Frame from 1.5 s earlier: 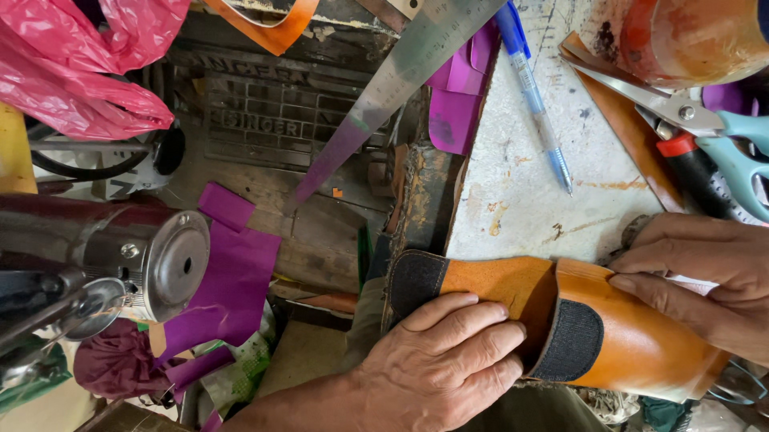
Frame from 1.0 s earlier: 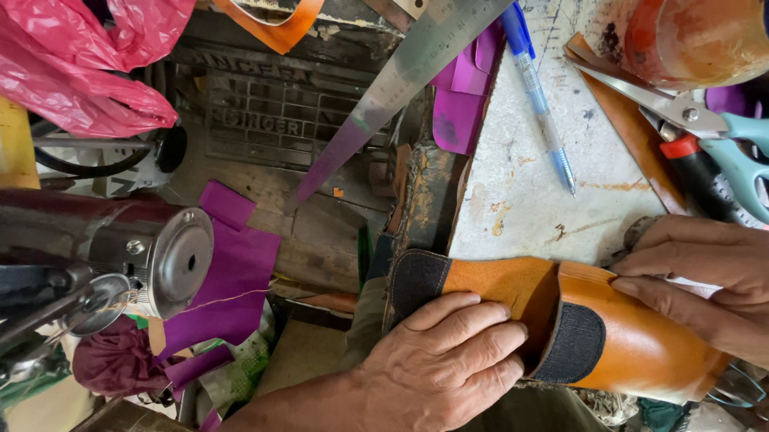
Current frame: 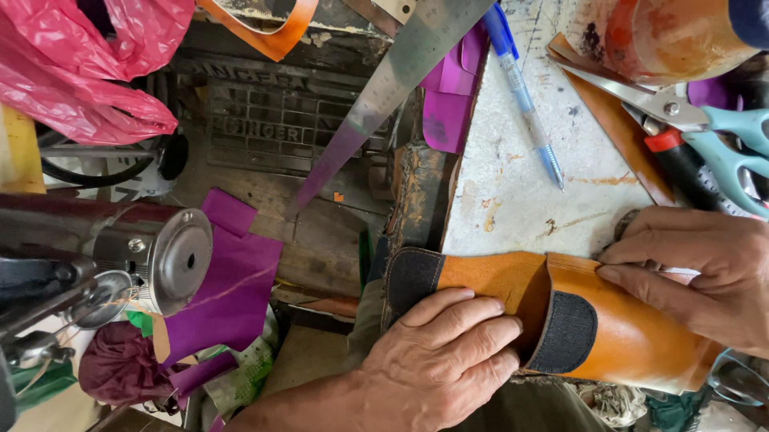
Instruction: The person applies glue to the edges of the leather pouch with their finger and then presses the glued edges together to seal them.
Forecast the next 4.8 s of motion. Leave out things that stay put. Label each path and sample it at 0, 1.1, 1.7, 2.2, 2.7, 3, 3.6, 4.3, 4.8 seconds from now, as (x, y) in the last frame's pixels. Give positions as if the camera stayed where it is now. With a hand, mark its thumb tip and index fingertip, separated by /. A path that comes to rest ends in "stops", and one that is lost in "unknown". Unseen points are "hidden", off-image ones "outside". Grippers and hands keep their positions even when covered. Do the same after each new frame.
orange leather pouch: (558, 318) (580, 322) (578, 326) (591, 322) (589, 318) (602, 327) (617, 334) (604, 320) (604, 328)
left hand: (511, 372)/(516, 363) (527, 284)/(550, 278) (531, 287)/(540, 283) (535, 284)/(560, 278) (531, 284)/(567, 283) (544, 292)/(571, 276) (545, 293)/(575, 290) (518, 375)/(554, 333) (546, 391)/(576, 340)
right hand: (607, 277)/(604, 278) (601, 275)/(594, 275) (593, 277)/(587, 277) (634, 281)/(620, 251) (700, 317)/(706, 249) (723, 342)/(744, 270) (728, 381)/(744, 313) (701, 383)/(758, 315) (662, 395)/(743, 332)

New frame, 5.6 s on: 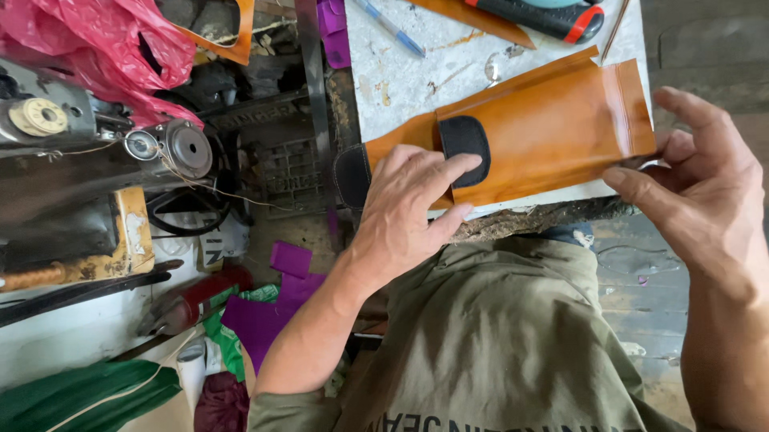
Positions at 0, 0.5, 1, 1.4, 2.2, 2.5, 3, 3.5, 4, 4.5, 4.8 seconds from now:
orange leather pouch: (505, 138) (504, 138) (503, 137) (510, 135) (530, 115) (536, 128) (528, 151) (520, 60) (469, 40) (467, 37) (500, 55)
left hand: (470, 212)/(475, 165) (469, 199)/(476, 164) (455, 205)/(465, 150) (463, 193)/(468, 155) (454, 188)/(462, 162) (463, 227)/(482, 182) (446, 216)/(477, 204) (418, 105)/(424, 65) (388, 76)/(403, 27) (388, 71)/(407, 29) (412, 115)/(427, 86)
right hand: (612, 186)/(658, 103) (610, 182)/(638, 109) (609, 189)/(652, 98) (620, 170)/(661, 91) (635, 104)/(678, 34) (657, 125)/(691, 60) (671, 169)/(690, 106) (647, 45)/outside outside outside (601, 35)/outside

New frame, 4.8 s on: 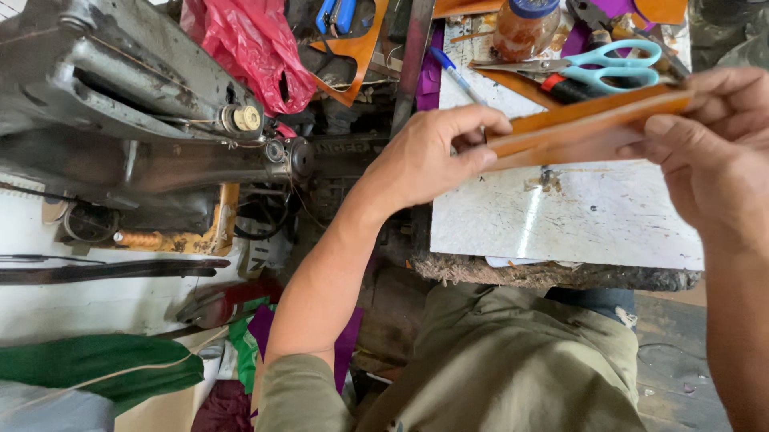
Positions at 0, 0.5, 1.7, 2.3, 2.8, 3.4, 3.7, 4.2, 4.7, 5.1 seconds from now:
orange leather pouch: (571, 130) (586, 145) (572, 118) (542, 118) (517, 123) (515, 124) (512, 125) stops
left hand: (492, 162)/(509, 143) (717, 120)/(732, 134) outside/(706, 41) (577, 38)/(573, 39) (598, 61)/(584, 54) (480, 128)/(494, 103) (486, 126)/(491, 106) (491, 126)/(496, 112) (497, 127)/(495, 121) (503, 124)/(499, 119)
right hand: (658, 128)/(688, 95) (657, 149)/(729, 135) (636, 163)/(693, 128) (593, 204)/(598, 190) (550, 144)/(551, 131) (542, 112)/(538, 112) (519, 114)/(540, 111) (525, 115)/(539, 106) (526, 110)/(539, 103) (528, 108)/(536, 100)

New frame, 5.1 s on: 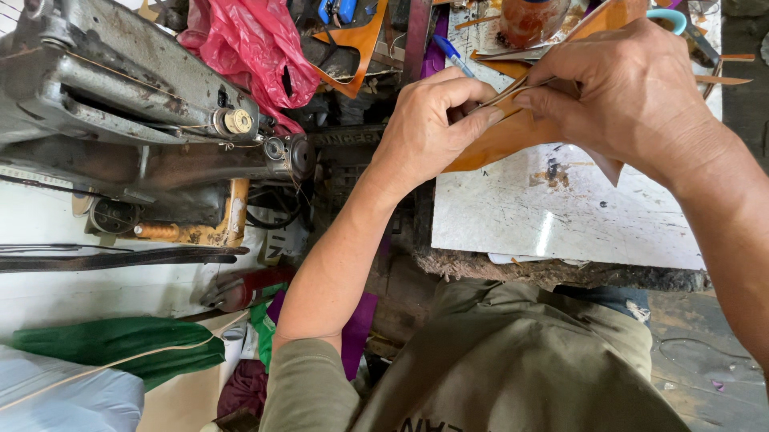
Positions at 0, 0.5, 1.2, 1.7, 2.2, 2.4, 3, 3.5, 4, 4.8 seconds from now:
orange leather pouch: (514, 124) (519, 127) (530, 119) (531, 118) (584, 130) (586, 151) (555, 200) (564, 201) (553, 203) (562, 222)
left hand: (502, 118)/(499, 113) (515, 114)/(512, 103) (512, 110)/(519, 88) (519, 111)/(528, 95) (553, 186)/(554, 167) (558, 201)/(554, 199) (486, 245)/(498, 247) (509, 252)/(512, 251) (522, 257)/(521, 250) (524, 191)/(520, 149)
right hand: (533, 99)/(542, 90) (533, 99)/(540, 90) (543, 90)/(555, 83) (545, 91)/(557, 80) (565, 175)/(592, 169) (567, 202)/(600, 202) (602, 254)/(594, 255) (604, 259)/(594, 262) (612, 254)/(603, 258) (605, 281)/(595, 280)

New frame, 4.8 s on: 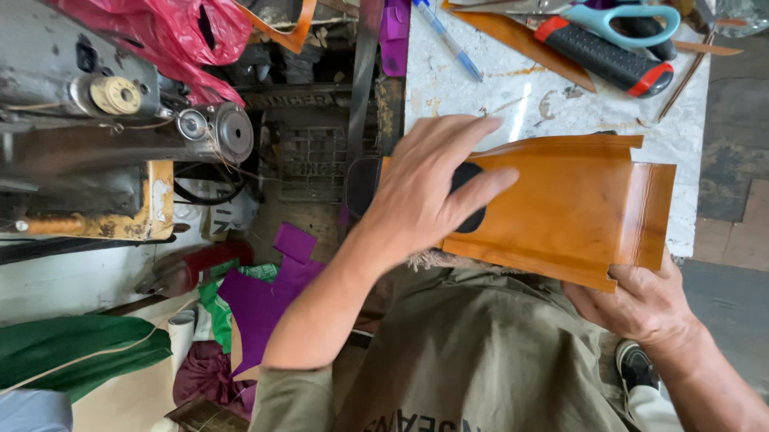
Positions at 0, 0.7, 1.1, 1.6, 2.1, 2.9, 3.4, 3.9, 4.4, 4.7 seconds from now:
orange leather pouch: (535, 204) (536, 222) (539, 220) (518, 214) (542, 215) (494, 277) (507, 265) (512, 254) (497, 240) (492, 252)
gray-brown rectangular stone block: hidden (589, 152) (589, 152) (613, 101) (533, 114) stops
left hand: (510, 186)/(501, 129) (511, 223)/(502, 185) (537, 210)/(525, 177) (531, 202)/(519, 166) (570, 231)/(544, 198) (446, 272)/(455, 260) (451, 265)/(451, 258) (448, 259)/(449, 250) (434, 285)/(442, 288) (410, 276)/(418, 282)
right hand: (576, 268)/(567, 266) (573, 289)/(582, 271) (599, 261)/(618, 161) (637, 170)/(670, 68) (567, 267)/(604, 174) (562, 332)/(556, 303) (566, 293)/(562, 264) (573, 265)/(567, 246) (550, 321)/(556, 310) (540, 314)/(545, 310)

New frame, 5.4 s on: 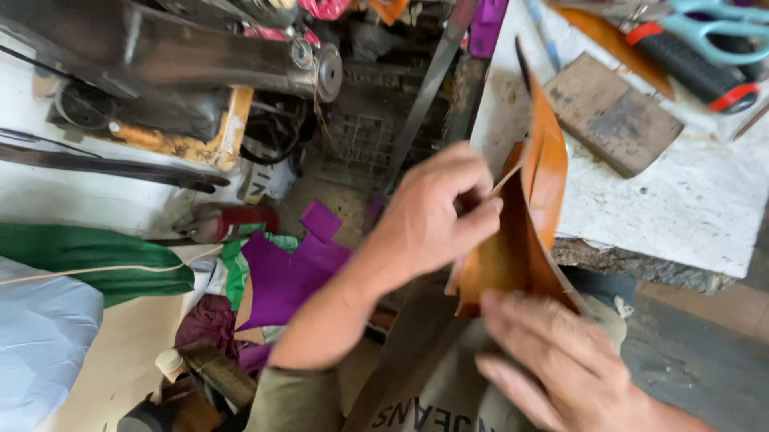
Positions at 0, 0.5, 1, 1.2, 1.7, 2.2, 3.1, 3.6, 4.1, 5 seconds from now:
orange leather pouch: (523, 222) (571, 210) (586, 205) (587, 207) (588, 209) (592, 221) (610, 227) (607, 227) (600, 224) (600, 225)
left hand: (493, 211)/(471, 220) (560, 140)/(569, 157) (569, 159)/(540, 165) (551, 170)/(557, 172) (543, 172)/(594, 175) (579, 182)/(584, 185) (584, 186)/(589, 188) (600, 182)/(590, 188) (595, 180)/(580, 188) (599, 188)/(593, 193)
right hand: (477, 376)/(488, 322) (655, 201)/(658, 162) (639, 176)/(636, 166) (639, 174)/(632, 164) (624, 185)/(623, 165) (633, 179)/(621, 185) (635, 170)/(641, 189) (622, 168)/(617, 185) (636, 197)/(617, 175) (630, 201)/(623, 194)

